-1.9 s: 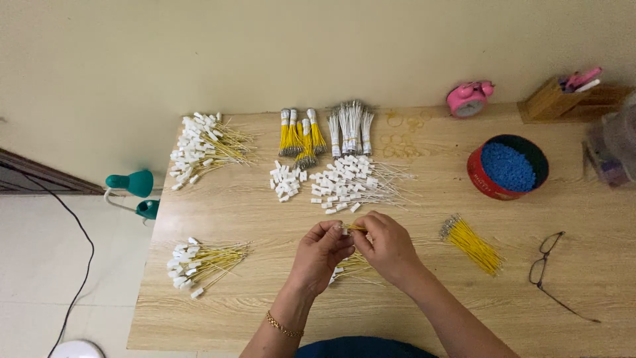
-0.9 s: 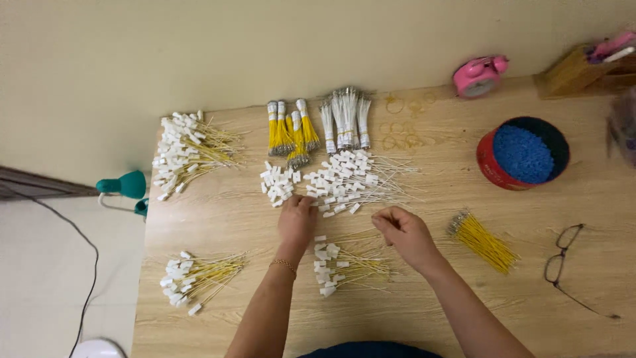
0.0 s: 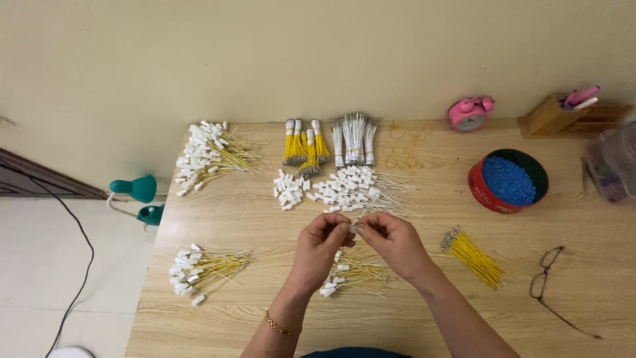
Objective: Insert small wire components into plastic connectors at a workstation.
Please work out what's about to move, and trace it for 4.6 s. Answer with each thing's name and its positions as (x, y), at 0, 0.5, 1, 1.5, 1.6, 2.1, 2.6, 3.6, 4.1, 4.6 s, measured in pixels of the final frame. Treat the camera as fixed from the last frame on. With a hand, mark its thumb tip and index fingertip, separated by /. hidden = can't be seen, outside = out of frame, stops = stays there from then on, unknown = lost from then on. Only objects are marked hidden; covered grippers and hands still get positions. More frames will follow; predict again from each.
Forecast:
small bunch of yellow wires: (362, 226) (373, 230) (365, 229) hidden hidden hidden (379, 226) (365, 233) (364, 231) (367, 228)
white connector with wire: (351, 228) (349, 227) (350, 230) (347, 237) (342, 245) (336, 252) hidden hidden hidden hidden
white connector with wire: hidden hidden hidden hidden hidden hidden (343, 212) (343, 232) (345, 232) (336, 249)
left hand: (344, 225)/(348, 224) (337, 224)/(342, 218) (339, 226)/(341, 224) (339, 235)/(341, 235) (336, 242)/(336, 240) (346, 229)/(338, 226) (351, 216)/(346, 208) (343, 234)/(346, 224) (346, 235)/(349, 225) (333, 248)/(334, 239)
right hand: (362, 229)/(360, 226) (362, 232)/(364, 230) (364, 233)/(366, 232) (355, 237)/(358, 236) (348, 244)/(353, 246) (355, 260)/(351, 254) (377, 230)/(374, 226) (360, 238)/(362, 234) (359, 237)/(362, 232) (345, 256)/(347, 254)

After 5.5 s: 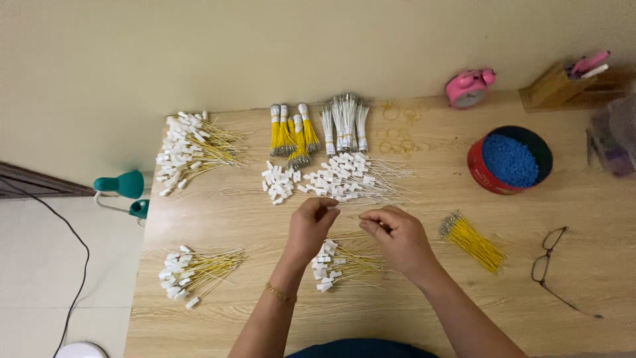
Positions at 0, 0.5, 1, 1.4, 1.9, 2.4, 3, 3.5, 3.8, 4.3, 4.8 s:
small bunch of yellow wires: (366, 219) (348, 228) (349, 235) (353, 238) (363, 238) hidden hidden hidden hidden hidden hidden
small bunch of yellow wires: hidden hidden hidden hidden hidden hidden hidden (457, 231) (471, 214) (434, 197) (383, 222)
white connector with wire: (331, 207) (324, 227) (332, 236) (337, 239) (339, 240) (340, 244) hidden hidden hidden hidden hidden
white connector with wire: hidden hidden hidden hidden hidden hidden hidden (324, 206) (313, 201) (333, 214) (341, 228)
left hand: (337, 211)/(335, 206) (320, 228)/(324, 219) (319, 230)/(330, 228) (325, 231)/(331, 231) (329, 232)/(333, 233) (331, 237)/(336, 239) (327, 216)/(327, 207) (326, 210)/(322, 204) (314, 209)/(310, 198) (331, 223)/(332, 214) (337, 233)/(339, 223)
right hand: (362, 225)/(363, 220) (348, 236)/(348, 230) (350, 241)/(352, 236) (352, 244)/(353, 237) (357, 243)/(363, 241) (348, 246)/(355, 242) (371, 237)/(374, 234) (452, 234)/(464, 230) (467, 220)/(475, 217) (433, 206)/(429, 206) (366, 231)/(364, 225)

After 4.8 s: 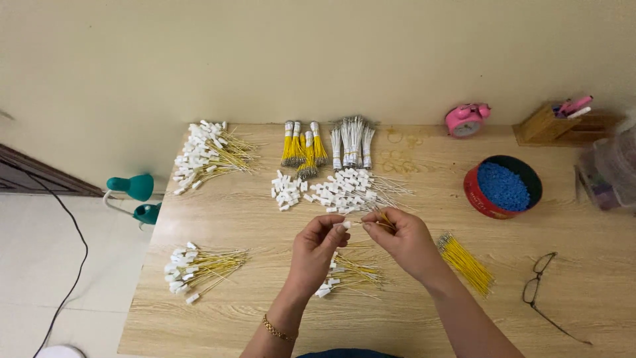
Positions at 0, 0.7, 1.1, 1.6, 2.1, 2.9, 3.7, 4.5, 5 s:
small bunch of yellow wires: (384, 221) (375, 229) (381, 227) (375, 232) (368, 237) (382, 227) (383, 225) (372, 236) (371, 235)
white connector with wire: (345, 225) (349, 231) (347, 231) (349, 235) (351, 240) (334, 253) hidden hidden hidden
white connector with wire: hidden hidden hidden hidden (331, 223) (331, 223) (340, 222) (340, 238) (345, 240)
left hand: (341, 228)/(344, 221) (339, 231)/(346, 226) (337, 231)/(343, 225) (337, 232)/(344, 228) (341, 238)/(346, 235) (335, 251)/(332, 247) (341, 226)/(338, 222) (334, 236)/(337, 233) (337, 240)/(342, 235)
right hand: (368, 227)/(366, 223) (365, 235)/(366, 229) (369, 232)/(373, 230) (368, 241)/(372, 237) (361, 244)/(369, 238) (381, 225)/(376, 228) (371, 229)/(371, 231) (359, 242)/(361, 244) (357, 241)/(362, 243)

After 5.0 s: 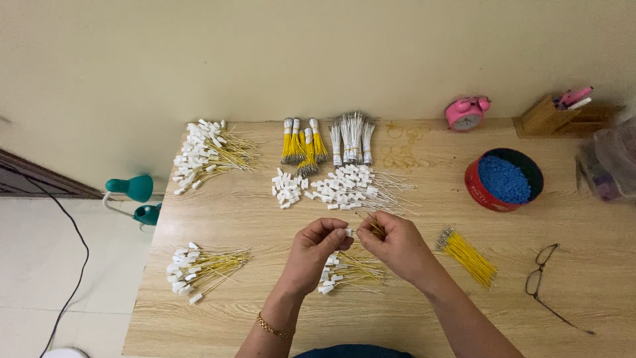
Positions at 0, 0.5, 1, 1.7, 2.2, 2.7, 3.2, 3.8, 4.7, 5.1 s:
small bunch of yellow wires: (375, 227) (367, 229) (359, 235) (396, 211) (384, 208) (376, 216) (376, 218) (370, 220) (373, 218) (375, 217)
white connector with wire: (349, 233) (348, 235) (345, 240) (336, 236) (336, 236) hidden hidden hidden hidden hidden
white connector with wire: hidden hidden hidden (333, 207) (331, 199) (347, 217) (346, 220) (350, 221) (325, 230) (325, 230)
left hand: (340, 233)/(345, 227) (341, 235)/(347, 231) (341, 240)/(344, 239) (334, 209)/(330, 205) (335, 203)/(331, 199) (336, 218)/(340, 211) (335, 221)/(338, 214) (339, 221)/(342, 218) (308, 206)/(308, 199) (309, 209)/(306, 204)
right hand: (361, 233)/(366, 235) (356, 233)/(359, 239) (352, 238)/(361, 245) (391, 212)/(389, 214) (376, 210)/(374, 209) (365, 218)/(367, 216) (367, 221)/(369, 219) (363, 224)/(366, 221) (357, 242)/(357, 242) (369, 218)/(370, 220)

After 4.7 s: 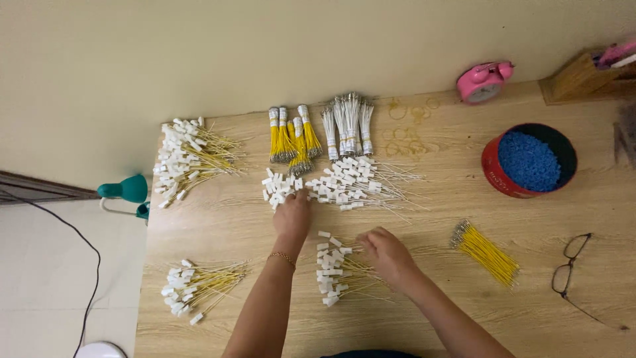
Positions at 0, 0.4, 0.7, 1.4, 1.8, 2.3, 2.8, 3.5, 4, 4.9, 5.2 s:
small bunch of yellow wires: (376, 229) (378, 224) (372, 240) (370, 250) (375, 262) (371, 259) (369, 252) (362, 243) (363, 246) (364, 254) (359, 264)
white connector with wire: hidden hidden (325, 230) (343, 252) (342, 251) (342, 257) (345, 252) (345, 246) (339, 245) hidden hidden
white connector with wire: hidden hidden hidden hidden hidden hidden hidden hidden (327, 208) (336, 245) (332, 254)
left hand: (306, 202)/(305, 193) (305, 211)/(301, 205) (325, 238)/(328, 229) (339, 257)/(344, 251) (329, 252)/(341, 249) (329, 248)/(345, 253) (334, 243)/(347, 247) (336, 238)/(347, 247) (328, 212)/(324, 201) (332, 248)/(334, 236) (323, 256)/(331, 247)
right hand: (361, 246)/(362, 243) (371, 228)/(374, 226) (358, 246)/(360, 244) (356, 258)/(356, 256) (361, 268)/(363, 261) (359, 268)/(361, 262) (362, 259)/(366, 254) (356, 247)/(359, 245) (350, 254)/(353, 253) (359, 260)/(362, 252) (354, 270)/(358, 263)

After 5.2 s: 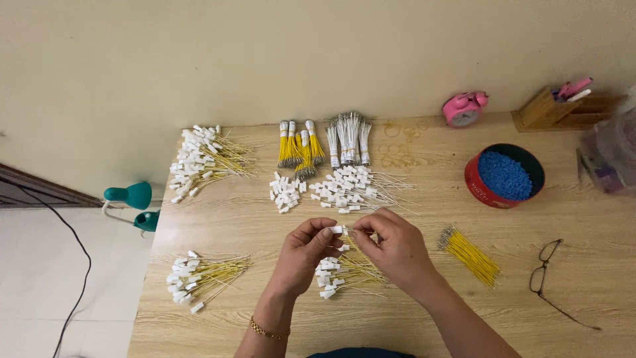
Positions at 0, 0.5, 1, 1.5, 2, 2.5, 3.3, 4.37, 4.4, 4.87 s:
bunch of yellow and white wires with white connectors: (345, 271) (345, 271) (345, 271) (345, 271) (339, 261) (341, 259) (207, 229) (194, 242) stops
white connector with wire: (336, 230) (342, 231) (344, 229) (345, 228) (345, 243) hidden hidden hidden hidden hidden
left hand: (328, 231)/(335, 225) (333, 230)/(341, 227) (335, 229)/(343, 226) (336, 229)/(342, 227) (336, 248)/(333, 239) (278, 270)/(273, 257) (218, 291)/(182, 297) (219, 288)/(185, 287) stops
right hand: (355, 235)/(359, 231) (356, 235)/(358, 230) (357, 231)/(361, 227) (355, 228)/(358, 227) (350, 249)/(352, 237) (360, 265)/(359, 256) (230, 241)/(237, 231) (242, 265)/(245, 258) (236, 267)/(240, 260) (214, 247)/(217, 239)

